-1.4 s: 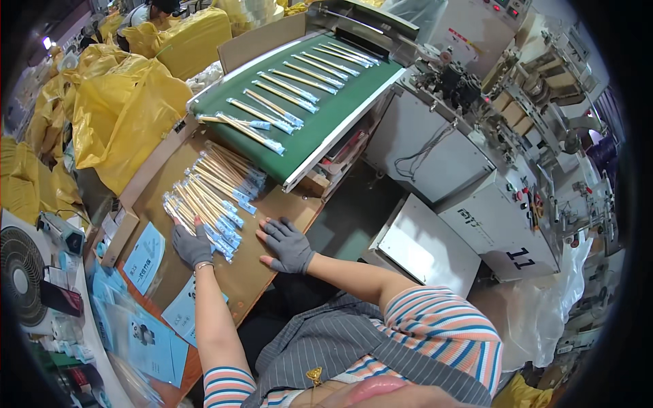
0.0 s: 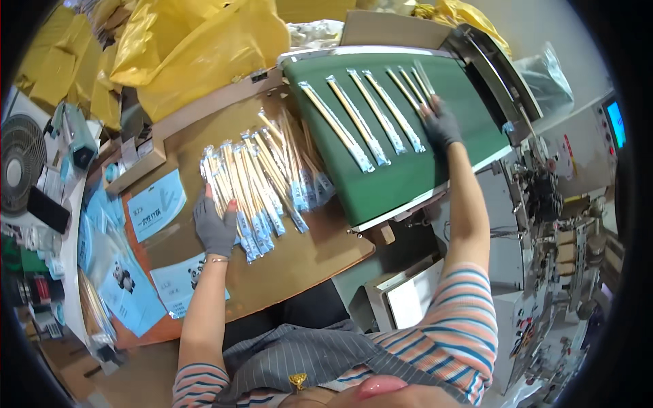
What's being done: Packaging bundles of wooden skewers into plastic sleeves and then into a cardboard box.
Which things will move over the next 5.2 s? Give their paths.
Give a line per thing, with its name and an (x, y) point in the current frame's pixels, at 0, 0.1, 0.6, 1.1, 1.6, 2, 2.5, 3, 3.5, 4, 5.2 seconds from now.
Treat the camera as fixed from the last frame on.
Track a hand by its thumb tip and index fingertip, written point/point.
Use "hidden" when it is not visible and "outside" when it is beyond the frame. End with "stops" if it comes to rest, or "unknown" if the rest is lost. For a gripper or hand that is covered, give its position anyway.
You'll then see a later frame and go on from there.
blue panda plastic sleeve: (171, 248) (171, 248) (171, 248) (171, 248) (171, 248) (189, 260) (195, 273) (201, 276) (218, 269) (216, 265) (253, 284)
bundle of wrapped wooden skewers: (250, 194) (250, 194) (263, 177) (223, 193) (286, 352) (284, 366) (276, 367) (282, 352) (293, 357) (293, 352) (280, 343)
left hand: (232, 203)/(206, 186) (232, 200)/(207, 184) (243, 165)/(232, 170) (239, 224)/(217, 166) (278, 323)/(298, 299) (220, 315)/(205, 302) (232, 295)/(227, 293) (236, 277)/(238, 275) (272, 291)/(269, 289) (271, 281)/(256, 281) (260, 333)/(262, 307)
right hand: (422, 107)/(432, 96) (385, 118)/(391, 98) (259, 151)/(290, 144) (234, 216)/(235, 151) (261, 322)/(233, 284) (270, 315)/(270, 318) (251, 325)/(231, 308) (255, 312)/(240, 289) (273, 311)/(256, 290) (279, 308)/(263, 287) (289, 333)/(269, 326)

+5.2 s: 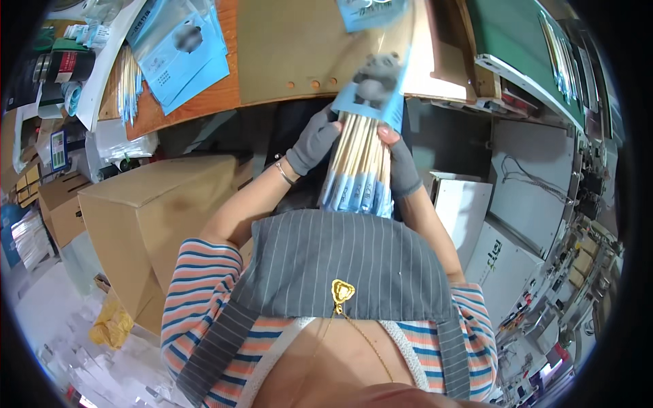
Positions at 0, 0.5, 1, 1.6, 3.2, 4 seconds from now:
blue panda plastic sleeve: (375, 53) (324, 95) outside outside (268, 4) (268, 4)
bundle of wrapped wooden skewers: (362, 143) (351, 127) outside outside (268, 7) (268, 7)
left hand: (344, 123)/(354, 100) (332, 170)/(324, 158) outside (315, 23)/(307, 13) (354, 10)/outside unknown
right hand: (385, 128)/(355, 120) (393, 153)/(404, 144) unknown

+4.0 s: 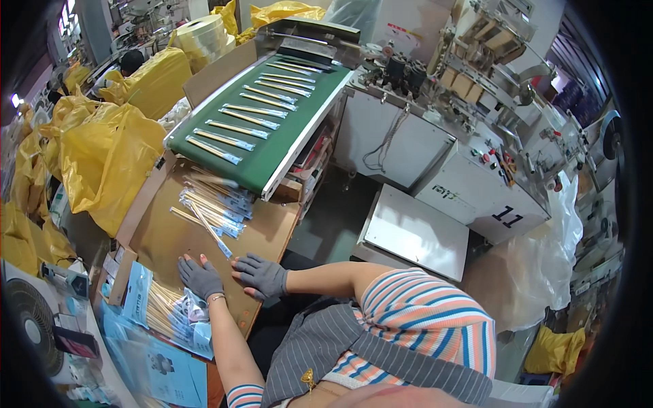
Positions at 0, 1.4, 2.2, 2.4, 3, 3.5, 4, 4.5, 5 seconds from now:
bundle of wrapped wooden skewers: (214, 207) (214, 207) (208, 213) (198, 246) (201, 240) stops

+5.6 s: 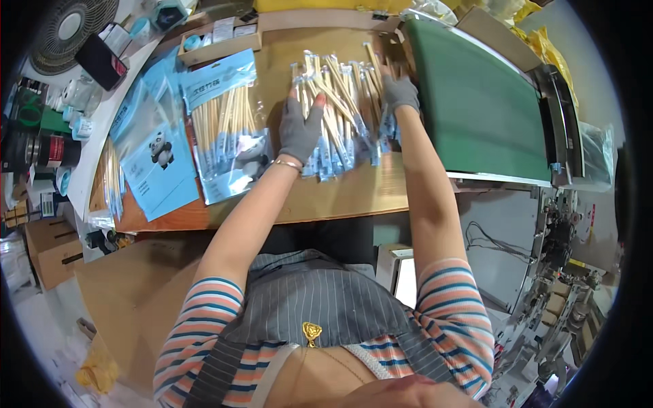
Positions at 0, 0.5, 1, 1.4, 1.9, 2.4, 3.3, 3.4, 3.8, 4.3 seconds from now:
bundle of wrapped wooden skewers: (337, 114) (317, 131) (318, 125) (315, 142) (293, 259) (284, 264) (286, 263) (288, 264) (294, 264) (296, 266)
left hand: (317, 100)/(290, 92) (314, 93)/(311, 98) (328, 101)/(320, 88) (321, 167)/(313, 109) (270, 223)/(281, 214) (163, 166)/(150, 167) (152, 166)/(147, 164) (156, 174)/(147, 162) (164, 182)/(157, 171) (149, 166)/(148, 171)
right hand: (371, 66)/(398, 72) (315, 95)/(321, 105) (318, 91)/(317, 92) (306, 164)/(321, 88) (276, 212)/(277, 215) (267, 205)/(274, 211) (272, 207)/(279, 212) (273, 206)/(280, 212) (286, 205)/(290, 210) (287, 208)/(290, 212)

